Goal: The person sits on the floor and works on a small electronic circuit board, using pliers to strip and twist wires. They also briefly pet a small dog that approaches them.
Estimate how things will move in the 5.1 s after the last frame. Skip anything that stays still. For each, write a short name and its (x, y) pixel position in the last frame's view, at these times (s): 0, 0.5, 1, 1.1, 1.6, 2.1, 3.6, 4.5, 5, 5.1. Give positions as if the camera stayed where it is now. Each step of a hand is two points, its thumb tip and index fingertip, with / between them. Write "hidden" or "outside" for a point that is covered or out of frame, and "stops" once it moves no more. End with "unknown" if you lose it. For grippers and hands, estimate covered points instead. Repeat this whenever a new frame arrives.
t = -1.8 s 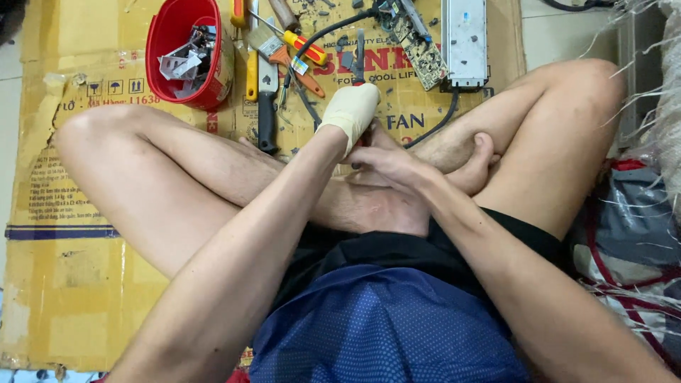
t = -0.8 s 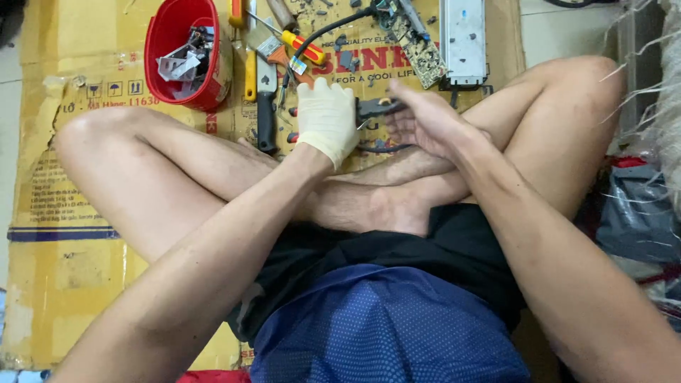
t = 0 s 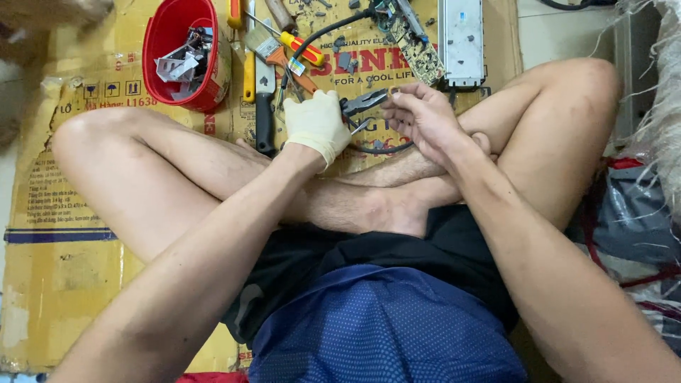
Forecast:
red and black handled pliers: (347, 107) (354, 113) (361, 107) (364, 106) (359, 101) (362, 102) (366, 106) (384, 78) (377, 75) (379, 72)
left hand: (343, 119)/(333, 108) (352, 129)/(339, 121) (358, 124)/(346, 108) (362, 124)/(350, 109) (341, 95)/(344, 88) (345, 106)/(343, 87) (354, 122)/(351, 98) (391, 101)/(383, 103) (386, 96)/(379, 102) (392, 90)/(384, 93)
right hand: (394, 96)/(400, 89) (391, 101)/(391, 91) (392, 100)/(396, 92) (395, 97)/(399, 91) (391, 92)/(388, 103) (389, 100)/(384, 105) (388, 94)/(388, 105) (337, 162)/(346, 132) (343, 158)/(353, 128) (343, 156)/(351, 129)

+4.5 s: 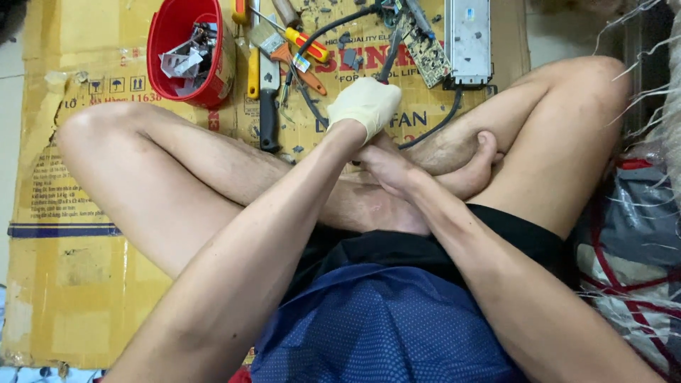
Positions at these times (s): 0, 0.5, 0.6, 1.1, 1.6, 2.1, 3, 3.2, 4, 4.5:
red and black handled pliers: (383, 77) (377, 72) (378, 69) (407, 66) (362, 102) (365, 103) (349, 119) (310, 98) (302, 93) (302, 93)
small wire coil component: hidden hidden hidden hidden (389, 83) (397, 84) (409, 90) (400, 86) (378, 104) (374, 113)
left hand: (391, 100)/(382, 102) (385, 95)/(378, 101) (391, 89)/(383, 92) (417, 90)/(399, 96) (365, 114)/(349, 122) (374, 113)/(357, 128) (354, 130)/(340, 136) (322, 107)/(308, 115) (374, 113)/(375, 117) (360, 115)/(365, 112)
right hand: (337, 162)/(346, 131) (342, 157)/(352, 127) (342, 156)/(351, 128) (351, 149)/(355, 134) (386, 93)/(381, 89) (388, 93)/(391, 96) (410, 86)/(412, 89) (401, 84)/(405, 85) (384, 98)/(385, 99) (379, 116)/(381, 120)

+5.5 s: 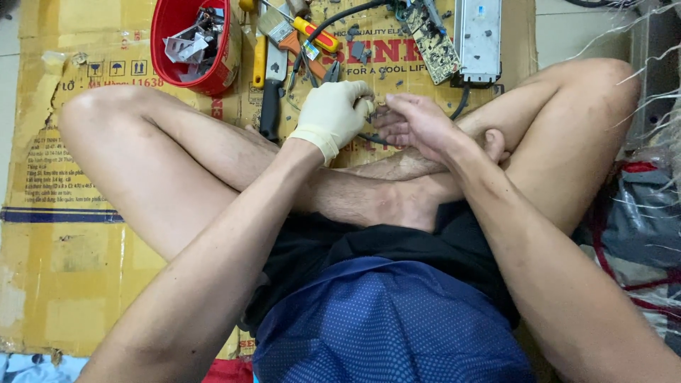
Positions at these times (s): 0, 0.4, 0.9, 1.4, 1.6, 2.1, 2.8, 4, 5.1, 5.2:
small wire coil component: (380, 109) (382, 106) (385, 101) (386, 101) (391, 98) (386, 99) (393, 98) (401, 93) (393, 102) (392, 100)
left hand: (364, 103)/(369, 102) (368, 100)/(374, 100) (370, 117)/(372, 128) (368, 90)/(371, 93) (376, 99)/(379, 100) (379, 109)/(378, 104) (390, 113)/(380, 122) (374, 122)/(374, 132) (381, 107)/(383, 104) (378, 107)/(379, 106)
right hand: (388, 94)/(382, 107) (389, 94)/(383, 108) (393, 95)/(389, 92) (392, 102)/(389, 114) (403, 88)/(391, 107) (394, 93)/(389, 112) (396, 93)/(389, 98) (405, 92)/(398, 102) (397, 92)/(392, 103) (396, 92)/(392, 103)

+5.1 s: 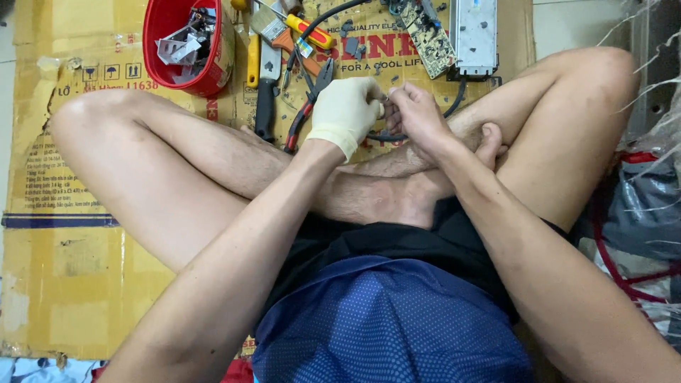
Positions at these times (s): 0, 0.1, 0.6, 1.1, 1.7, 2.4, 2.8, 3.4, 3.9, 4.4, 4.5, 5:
small wire coil component: (386, 99) (385, 97) (381, 103) (370, 111) (371, 112) (381, 106) (373, 114) (379, 106) (376, 100) (371, 107) stops
left hand: (374, 104)/(376, 101) (372, 104)/(373, 103) (373, 118)/(377, 114) (371, 125)/(375, 125) (373, 127)/(370, 125) (376, 119)/(373, 124) (360, 97)/(361, 103) (350, 109)/(349, 115) (334, 97)/(333, 98) (374, 128)/(354, 82) (375, 126)/(372, 122) (356, 94)/(355, 104)
right hand: (391, 88)/(386, 100) (389, 88)/(386, 100) (383, 96)/(380, 103) (374, 109)/(369, 106) (377, 114)/(379, 118) (388, 105)/(384, 99) (379, 120)/(375, 114) (381, 104)/(380, 97) (379, 97)/(379, 87) (375, 103)/(376, 96) stops

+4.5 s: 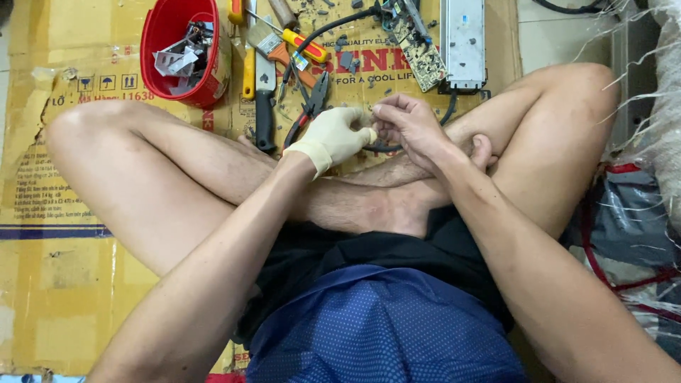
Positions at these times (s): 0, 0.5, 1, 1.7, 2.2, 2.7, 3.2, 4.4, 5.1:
small wire coil component: (371, 116) (370, 116) (371, 116) (373, 117) (401, 103) (375, 97) (390, 113) (377, 107) (379, 105)
left hand: (371, 136)/(368, 131) (353, 105)/(352, 114) (346, 90)/(350, 101) (330, 60)/(346, 70) (356, 80)/(370, 82) (364, 92)/(373, 89) (385, 121)/(381, 117) (374, 108)/(373, 103) (375, 106)/(370, 101)
right hand: (373, 110)/(375, 105) (374, 115)/(374, 105) (375, 117)/(372, 107) (377, 118)/(371, 112) (408, 97)/(397, 94) (401, 105)/(393, 89) (386, 122)/(379, 85) (382, 109)/(379, 105) (386, 103)/(379, 103)

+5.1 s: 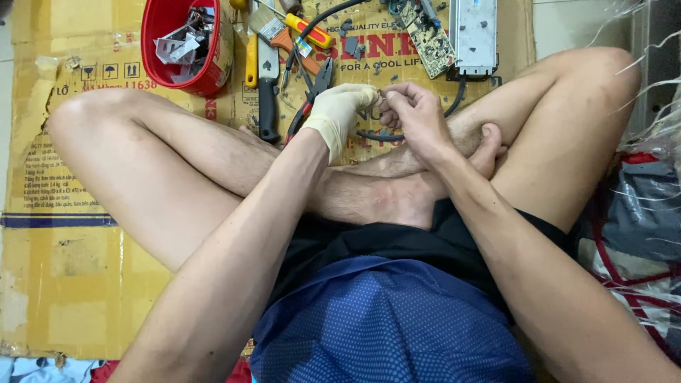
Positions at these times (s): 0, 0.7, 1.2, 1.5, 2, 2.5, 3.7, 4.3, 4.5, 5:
small wire coil component: (381, 95) (386, 88) (388, 89) (394, 89) (389, 89) (382, 92) (381, 99) (387, 87) (388, 89) (400, 90)
left hand: (377, 96)/(372, 91) (391, 92)/(382, 86) (390, 98)/(383, 90) (398, 90)/(390, 87) (381, 95)/(382, 101) (382, 95)/(374, 99) (376, 97)/(369, 100) (381, 95)/(380, 97) (376, 88)/(370, 93) (361, 76)/(367, 85)
right hand: (389, 93)/(381, 92) (391, 82)/(389, 87) (389, 89)/(383, 93) (395, 90)/(388, 88) (388, 88)/(390, 89) (386, 92)/(387, 88) (391, 93)/(390, 94) (390, 83)/(392, 79) (388, 87)/(392, 84) (407, 89)/(405, 88)

